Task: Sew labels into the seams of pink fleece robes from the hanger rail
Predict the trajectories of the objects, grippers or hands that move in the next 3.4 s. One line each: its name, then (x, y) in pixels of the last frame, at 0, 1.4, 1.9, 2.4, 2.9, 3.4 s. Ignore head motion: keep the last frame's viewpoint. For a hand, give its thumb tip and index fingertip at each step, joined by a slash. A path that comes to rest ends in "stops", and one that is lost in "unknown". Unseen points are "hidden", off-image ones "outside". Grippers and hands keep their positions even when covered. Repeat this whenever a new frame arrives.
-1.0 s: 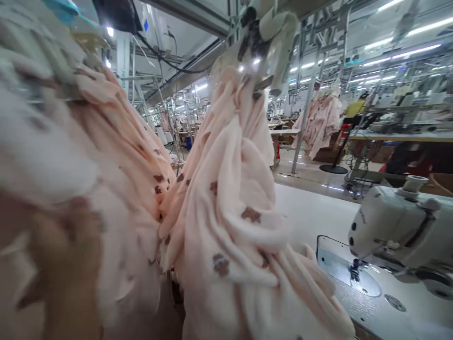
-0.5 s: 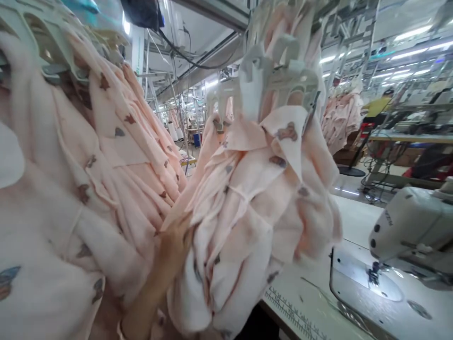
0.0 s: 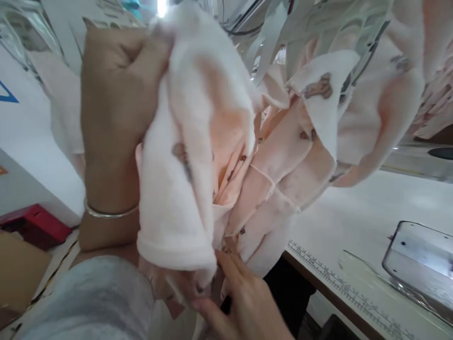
pink fleece robe with bear print: (205, 179) (239, 170) (302, 220) (334, 226) (314, 200) (327, 201)
right hand: (208, 279)/(209, 262) outside outside unknown

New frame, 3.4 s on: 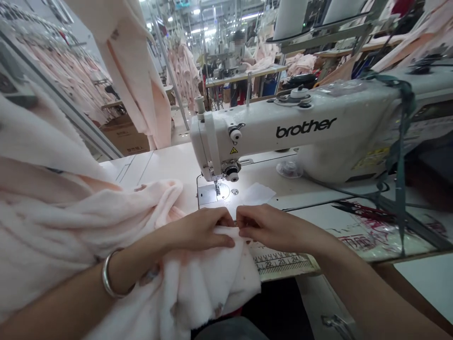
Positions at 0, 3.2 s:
pink fleece robe with bear print: (120, 231) (114, 212)
left hand: (235, 244)/(230, 229) (213, 188)/(215, 189)
right hand: (244, 231)/(246, 233) (238, 188)/(236, 187)

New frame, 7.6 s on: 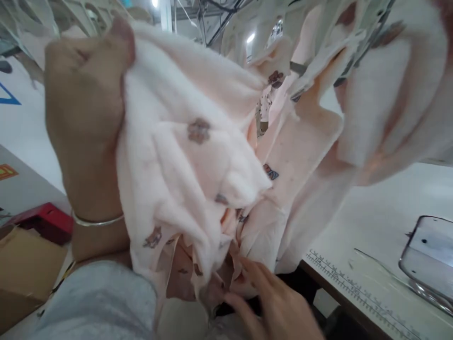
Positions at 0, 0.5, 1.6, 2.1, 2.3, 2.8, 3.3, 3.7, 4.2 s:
pink fleece robe with bear print: (212, 170) (303, 263) (239, 169) (297, 211) (324, 211) (348, 225) (336, 209) (351, 201) (356, 202)
right hand: (219, 286)/(227, 260) outside outside outside outside unknown

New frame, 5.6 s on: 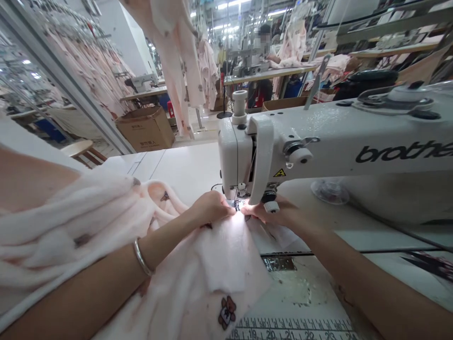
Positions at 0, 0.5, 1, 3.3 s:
pink fleece robe with bear print: (127, 227) (128, 227) (121, 237) (137, 228)
left hand: (232, 213)/(218, 210) (231, 210)/(218, 212) (230, 207)/(222, 213) (226, 198)/(221, 200)

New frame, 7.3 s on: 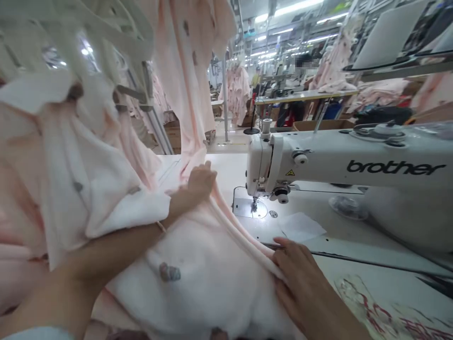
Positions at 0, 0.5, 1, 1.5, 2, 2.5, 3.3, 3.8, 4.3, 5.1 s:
pink fleece robe with bear print: (156, 260) (177, 243) (181, 256) (195, 252) (192, 220) (187, 206) (183, 209) (181, 213) (181, 214) (186, 212)
right hand: (289, 278)/(275, 268) (295, 302)/(288, 301) (280, 257)/(282, 259) (286, 257)/(288, 257) (282, 254)/(280, 252) (263, 214)/(271, 219) (261, 211)/(262, 213) unknown

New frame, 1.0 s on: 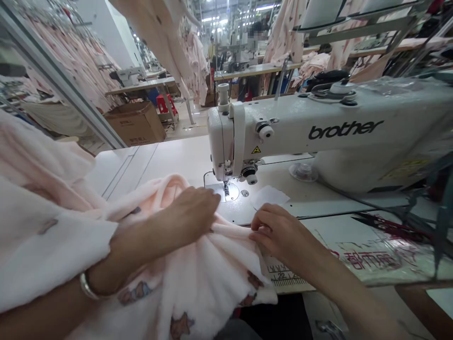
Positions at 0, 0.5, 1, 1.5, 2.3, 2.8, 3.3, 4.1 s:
pink fleece robe with bear print: (149, 274) (163, 267) (154, 228) (148, 210) (144, 215) (143, 219) (144, 220) (149, 217)
left hand: (218, 218)/(215, 215) (250, 240)/(243, 230) (242, 230)/(238, 234) (230, 198)/(219, 203) (224, 192)/(212, 192) (223, 189)/(213, 190) (221, 188)/(214, 190) (222, 187)/(218, 190)
right hand: (256, 234)/(258, 236) (262, 236)/(263, 235) (257, 234)/(255, 231) (235, 197)/(243, 199) (233, 193)/(234, 194) unknown

